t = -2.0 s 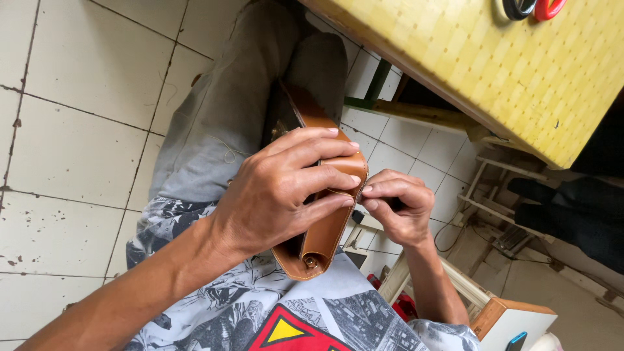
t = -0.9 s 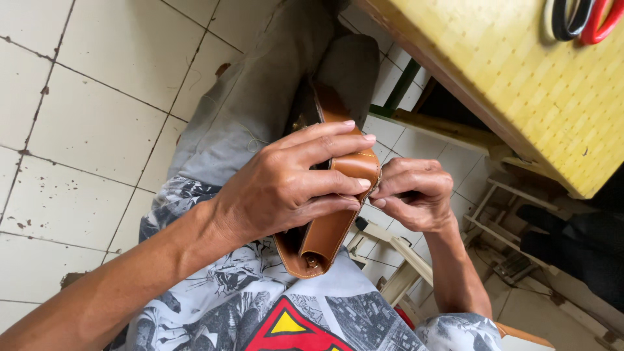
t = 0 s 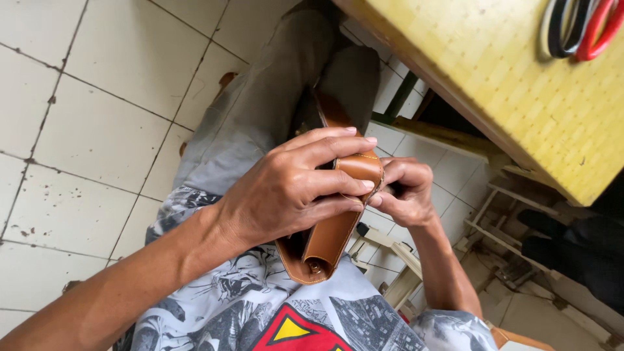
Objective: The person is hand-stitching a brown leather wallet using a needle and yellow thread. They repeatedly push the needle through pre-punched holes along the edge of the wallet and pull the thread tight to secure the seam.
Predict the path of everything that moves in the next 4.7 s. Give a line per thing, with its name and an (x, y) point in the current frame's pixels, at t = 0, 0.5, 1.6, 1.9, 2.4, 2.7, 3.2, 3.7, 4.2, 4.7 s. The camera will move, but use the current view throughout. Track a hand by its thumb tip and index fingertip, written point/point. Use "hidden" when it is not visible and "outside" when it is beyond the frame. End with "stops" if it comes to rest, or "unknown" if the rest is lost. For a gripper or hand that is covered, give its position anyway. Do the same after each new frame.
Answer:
brown leather wallet: (336, 183) (354, 194) (305, 184) (320, 183) (344, 187) (350, 188) (342, 189) (339, 187) (360, 196) (366, 206)
wooden-handled stitching needle: (388, 189) (398, 191) (362, 187) (375, 193) (397, 195) (406, 200) (394, 198) (387, 201) (411, 205) (408, 204)
yellow thread: hidden hidden (316, 194) (328, 193) (353, 211) (374, 221) (354, 202) (350, 203) (394, 200) (400, 200)
left hand: (365, 203)/(362, 190) (383, 208)/(378, 196) (324, 200)/(328, 184) (339, 200)/(339, 184) (332, 224)/(324, 215) (351, 242)/(347, 244) (350, 202)/(357, 195) (348, 217)/(354, 205) (374, 196)/(366, 205) (383, 198)/(394, 200)
right hand: (372, 198)/(380, 192) (391, 206)/(386, 185) (342, 200)/(350, 193) (350, 199)/(357, 196) (381, 202)/(385, 198) (391, 206)/(394, 203) (375, 204)/(371, 199) (368, 208)/(370, 203) (397, 204)/(400, 200) (399, 200)/(394, 196)

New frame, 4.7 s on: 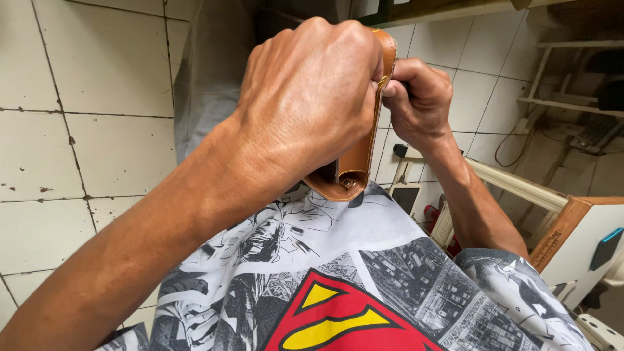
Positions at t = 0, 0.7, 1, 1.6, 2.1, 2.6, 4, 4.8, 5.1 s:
brown leather wallet: (356, 112) (341, 113) (349, 115) (233, 121) (250, 114) (260, 109) (258, 99) (258, 91) (262, 90)
wooden-handled stitching needle: (403, 88) hidden hidden hidden hidden (323, 104) (334, 74) (334, 109) (323, 116)
yellow thread: (381, 84) (410, 67) (445, 86) (277, 97) (235, 127) (255, 116) (291, 102) (255, 113) (258, 117)
left hand: (353, 87)/(370, 85) (351, 71)/(352, 79) (369, 90)/(360, 88) (175, 125)/(180, 122) (122, 134)/(121, 122) (226, 130)/(222, 110) (235, 106)/(236, 106) (187, 117)/(184, 116) (191, 118)/(187, 117)
right hand: (388, 87)/(386, 87) (467, 48)/(438, 36) (572, 81)/(525, 87) (356, 54)/(333, 65) (315, 149)/(317, 120) (296, 116)/(291, 95) (335, 74)/(334, 70) (318, 113)/(318, 106) (302, 123)/(299, 117)

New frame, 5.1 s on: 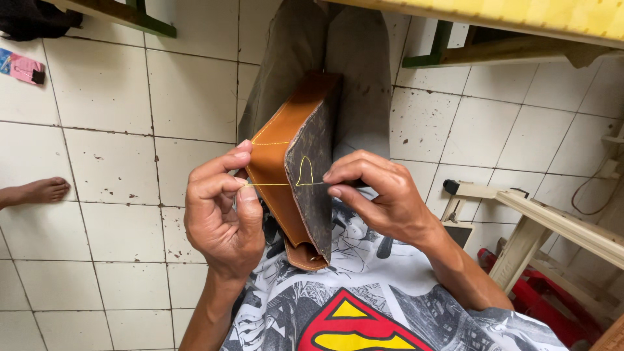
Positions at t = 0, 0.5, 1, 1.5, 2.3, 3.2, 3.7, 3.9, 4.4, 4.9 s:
brown leather wallet: (297, 168) (297, 168) (285, 175) (298, 183) (298, 183) (265, 186) (298, 179) (339, 175) (361, 179) (351, 183)
wooden-handled stitching needle: (349, 182) (345, 187) (506, 151) (424, 162) (376, 171) (285, 155) (353, 140) (406, 126) (426, 211) (404, 214)
yellow thread: (295, 179) (297, 182) (257, 200) (259, 208) (283, 193) (199, 179) (240, 146) (338, 166) stops
left hand: (242, 188)/(240, 186) (241, 190)/(239, 189) (192, 217)/(206, 231) (203, 213)/(217, 224) (240, 197)/(236, 179) (151, 123)/(167, 145) (212, 169)/(181, 121) (333, 247)/(305, 179) (373, 232)/(348, 207) (348, 229)/(329, 238)
right hand: (331, 188)/(329, 182) (329, 196)/(330, 188) (524, 134)/(526, 133) (408, 158)/(411, 147) (345, 183)/(337, 174) (247, 165)/(259, 159) (320, 150)/(332, 142) (379, 126)/(394, 122) (428, 190)/(422, 180) (382, 213)/(391, 198)

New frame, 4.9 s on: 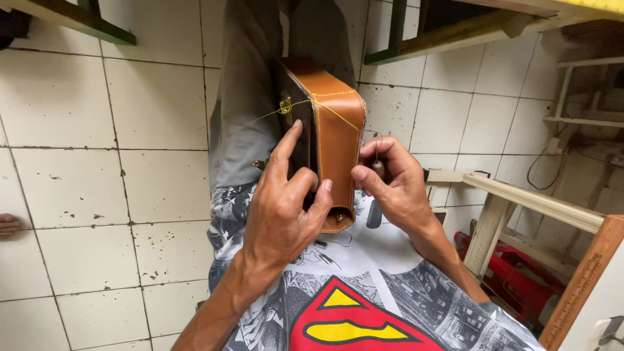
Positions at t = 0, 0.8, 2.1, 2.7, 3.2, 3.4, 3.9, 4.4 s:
brown leather wallet: (325, 141) (303, 134) (279, 135) (255, 133) (251, 133) (256, 131) (306, 130) (294, 134)
wooden-handled stitching needle: (377, 168) (353, 159) (384, 131) (277, 142) (271, 142) (283, 142) (387, 140) (384, 138)
left hand: (327, 181)/(309, 192) (299, 172)/(281, 186) (308, 154)/(283, 94) (244, 155)/(226, 103) (241, 155)/(223, 103) (250, 157)/(232, 108) (334, 139)/(326, 110) (332, 136)/(320, 110)
right hand: (357, 169)/(364, 156) (329, 165)/(338, 153) (370, 137)/(363, 117) (277, 157)/(261, 137) (270, 155)/(253, 139) (287, 150)/(267, 136) (366, 142)/(359, 135) (360, 136)/(354, 133)

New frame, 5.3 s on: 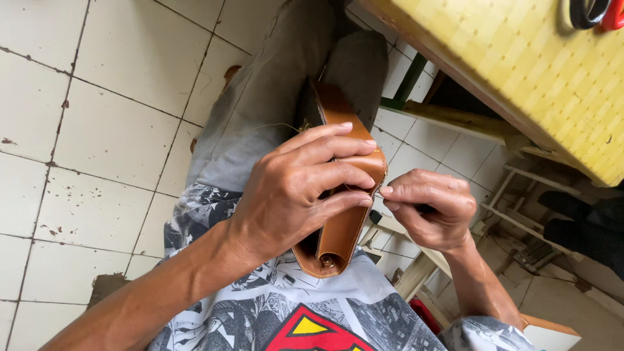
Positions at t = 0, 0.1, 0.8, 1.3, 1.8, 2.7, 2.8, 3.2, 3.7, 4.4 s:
brown leather wallet: (339, 180) (337, 180) (353, 174) (349, 173) (350, 175) (363, 176) (362, 176) (348, 183) (335, 193) (335, 193)
wooden-handled stitching needle: (411, 204) (409, 202) (437, 220) (436, 217) (428, 206) (431, 199) (431, 199) (404, 199) (384, 182) (387, 184)
yellow thread: (291, 127) (291, 127) (291, 127) (291, 127) (291, 127) (291, 127) (291, 127) (302, 119) (330, 187) (335, 176)
left hand: (374, 196)/(370, 182) (374, 196)/(369, 181) (398, 193)/(395, 192) (391, 199)/(394, 186) (387, 195)/(387, 188) (403, 200)/(405, 195) (404, 200)/(404, 195) (370, 175)/(352, 192) (312, 216)/(309, 212) (353, 193)/(358, 191)
right hand: (387, 194)/(383, 193) (386, 194)/(382, 192) (412, 211)/(411, 205) (410, 209)/(407, 203) (403, 207)/(402, 202) (412, 200)/(411, 196) (412, 200)/(411, 196) (379, 209)/(388, 193) (355, 188)/(364, 176) (360, 187)/(366, 175)

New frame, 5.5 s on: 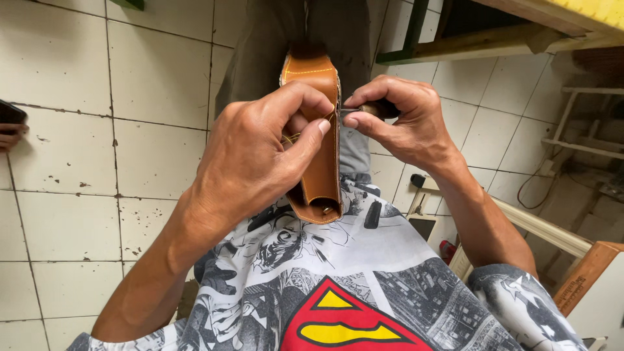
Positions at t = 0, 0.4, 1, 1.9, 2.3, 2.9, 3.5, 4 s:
brown leather wallet: (314, 135) (314, 135) (314, 135) (314, 135) (314, 135) (345, 128) (340, 116) (335, 113)
wooden-handled stitching needle: (373, 109) (377, 115) (365, 121) (398, 138) (412, 146) (394, 164) (383, 147) (377, 138)
yellow thread: (326, 117) (329, 125) (339, 117) (380, 112) (344, 116) stops
left hand: (320, 125)/(324, 114) (319, 127)/(326, 122) (322, 121)/(332, 118) (332, 142)/(322, 116) (346, 198)/(322, 161) (343, 179)/(320, 196) (330, 157)/(310, 176) (319, 221)/(316, 183)
right hand: (343, 120)/(351, 106) (350, 123)/(354, 114) (353, 119)/(361, 120) (474, 95)/(446, 111) (386, 147)/(390, 133) (368, 168)/(376, 152) (355, 150)/(365, 131) (351, 139)/(363, 127)

